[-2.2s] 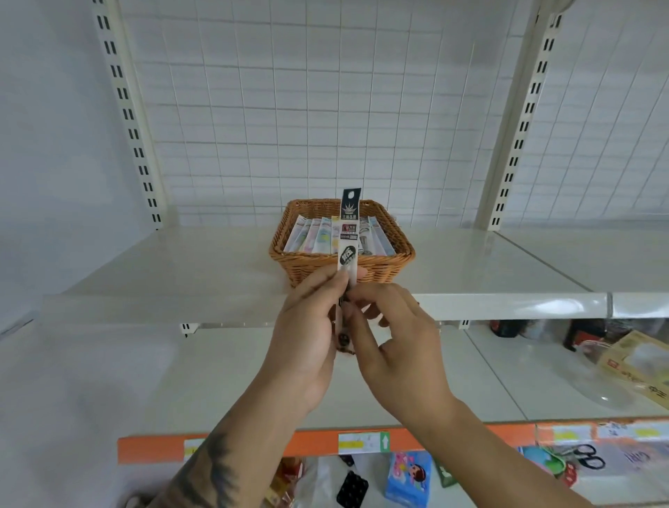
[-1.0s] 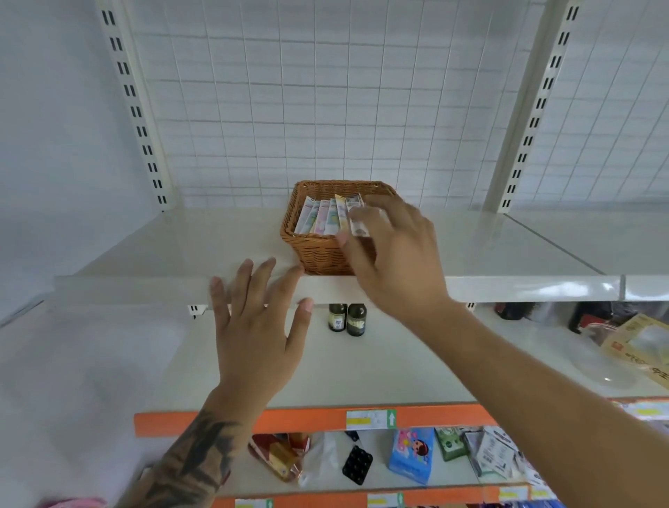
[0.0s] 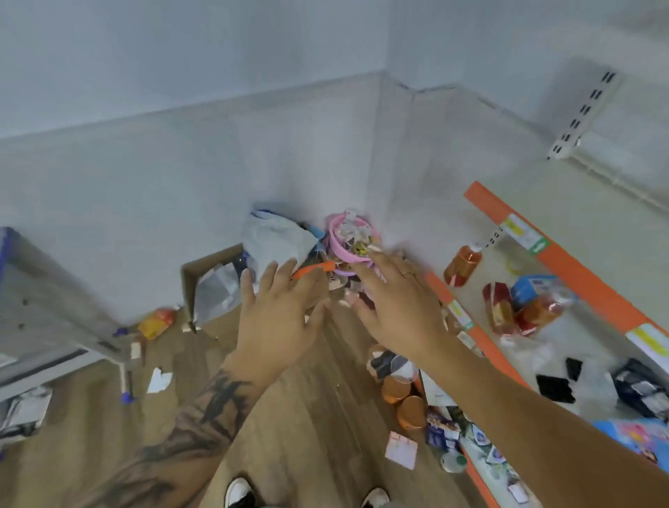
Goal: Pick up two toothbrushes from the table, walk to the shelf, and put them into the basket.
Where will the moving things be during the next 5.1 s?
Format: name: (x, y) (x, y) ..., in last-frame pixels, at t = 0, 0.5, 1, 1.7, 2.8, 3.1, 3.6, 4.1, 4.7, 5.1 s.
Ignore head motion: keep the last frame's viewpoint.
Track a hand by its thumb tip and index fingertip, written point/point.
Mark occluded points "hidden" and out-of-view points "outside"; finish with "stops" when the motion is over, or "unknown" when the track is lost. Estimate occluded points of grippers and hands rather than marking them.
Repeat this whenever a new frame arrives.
left hand: (325, 300)/(316, 274) (35, 381)/(34, 351) outside outside outside outside outside outside outside outside
right hand: (352, 295)/(359, 267) (56, 374)/(71, 337) outside outside outside outside outside outside outside outside

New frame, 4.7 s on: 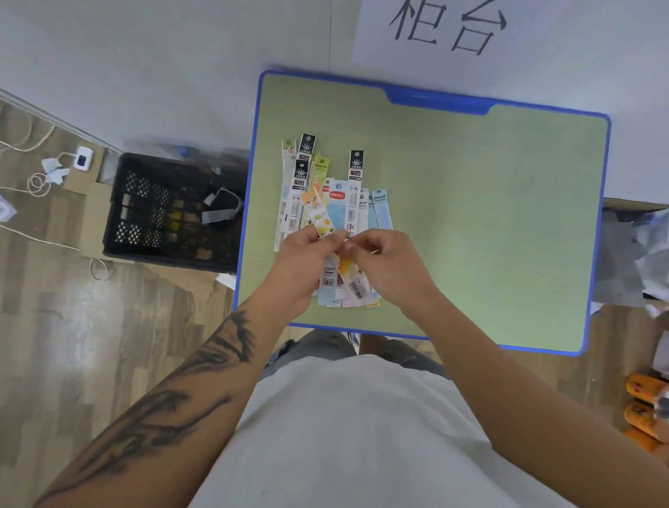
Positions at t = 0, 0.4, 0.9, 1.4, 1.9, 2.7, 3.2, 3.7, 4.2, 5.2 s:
light blue toothbrush packet with red logo: (332, 239) (330, 246) (417, 288) outside outside outside outside outside hidden hidden
orange and yellow patterned toothbrush packet: (334, 243) (329, 247) (420, 327) outside outside outside outside outside hidden hidden
pale blue toothbrush packet: (383, 213) (386, 234) (465, 317) outside outside outside outside outside hidden hidden
left hand: (343, 235)/(347, 235) (339, 239)/(344, 240) (413, 290)/(421, 301) outside outside outside outside outside unknown
right hand: (348, 243)/(344, 254) (394, 250)/(396, 249) (450, 317)/(462, 324) outside outside outside outside outside unknown

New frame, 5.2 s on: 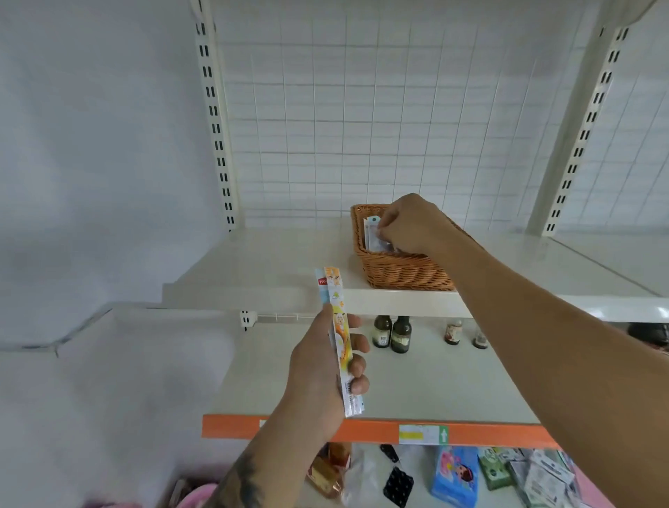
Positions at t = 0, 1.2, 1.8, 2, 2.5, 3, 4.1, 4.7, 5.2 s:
light blue toothbrush packet with red logo: (326, 309) (355, 314) (398, 303) (402, 288) (404, 224) (412, 247) hidden hidden hidden
orange and yellow patterned toothbrush packet: (343, 340) (392, 231) (410, 237) (410, 237) (410, 237) hidden hidden hidden hidden
left hand: (334, 307)/(363, 326) (359, 286)/(381, 310) (389, 298)/(405, 298) (391, 288)/(410, 293) (355, 326)/(339, 286) (348, 388)/(330, 340) unknown
right hand: (389, 235)/(384, 240) (405, 235)/(396, 233) (405, 331)/(407, 322) (413, 308)/(410, 295) (415, 216)/(413, 215) (388, 305)/(386, 289) unknown

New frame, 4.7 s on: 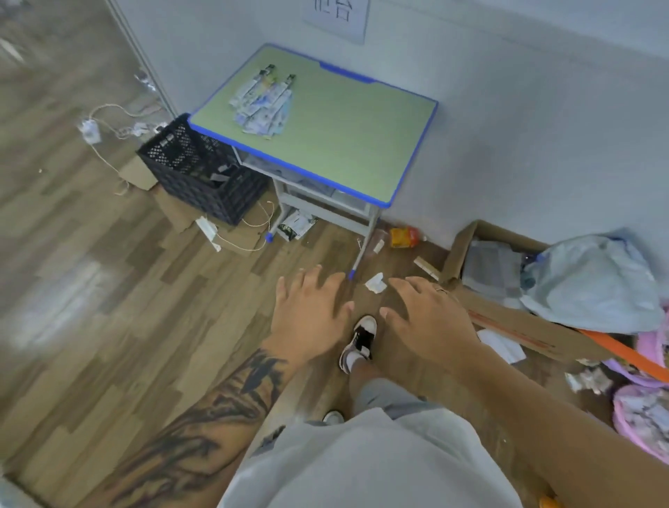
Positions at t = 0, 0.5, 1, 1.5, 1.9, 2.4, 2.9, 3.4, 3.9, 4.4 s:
teal toothbrush packet: hidden (285, 117) (285, 117) (285, 117) (295, 123) (254, 82) (233, 94) (240, 107) (292, 141) (357, 307)
white toothbrush packet: hidden hidden (278, 110) (278, 110) (278, 110) (278, 110) (277, 112) (289, 107) (313, 144) (370, 334)
left hand: (351, 299)/(342, 270) (298, 173)/(288, 159) (273, 143)/(266, 134) (246, 100)/(249, 91) (250, 106)/(256, 104) (252, 74)/(255, 77) (232, 85)/(236, 87) (241, 100)/(243, 101) (291, 137)/(294, 136) (355, 309)/(363, 313)
right hand: (385, 305)/(392, 278) (315, 179)/(319, 163) (293, 149)/(301, 145) (280, 115)/(293, 126) (288, 131)/(289, 139) (245, 86)/(246, 87) (265, 112)/(272, 112) (276, 106)/(277, 115) (294, 141)/(298, 140) (347, 328)/(342, 333)

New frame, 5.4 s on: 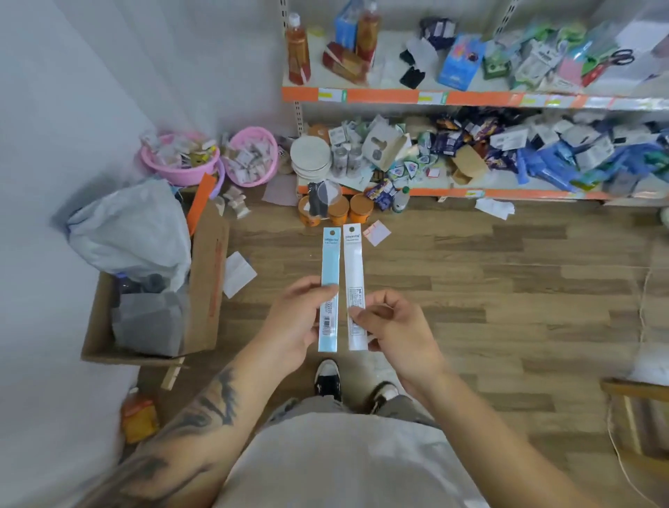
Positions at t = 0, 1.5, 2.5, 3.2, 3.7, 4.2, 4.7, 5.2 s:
teal toothbrush packet: (329, 289) outside outside outside outside outside outside outside
white toothbrush packet: (355, 287) outside outside outside outside stops
left hand: (336, 290)/(338, 283) outside outside outside outside outside outside outside
right hand: (353, 310)/(358, 310) outside outside outside outside outside outside outside

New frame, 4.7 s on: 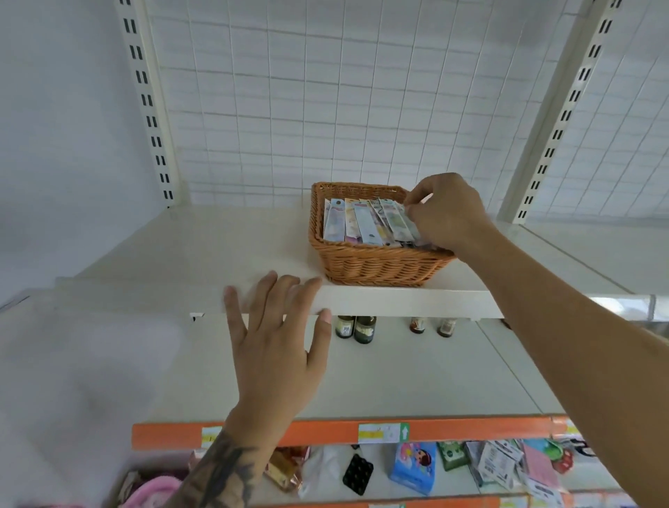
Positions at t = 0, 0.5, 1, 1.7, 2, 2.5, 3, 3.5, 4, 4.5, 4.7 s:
left hand: (318, 310)/(311, 284) (343, 355)/(328, 301) outside unknown
right hand: (417, 206)/(401, 208) (396, 363)/(403, 328) outside unknown

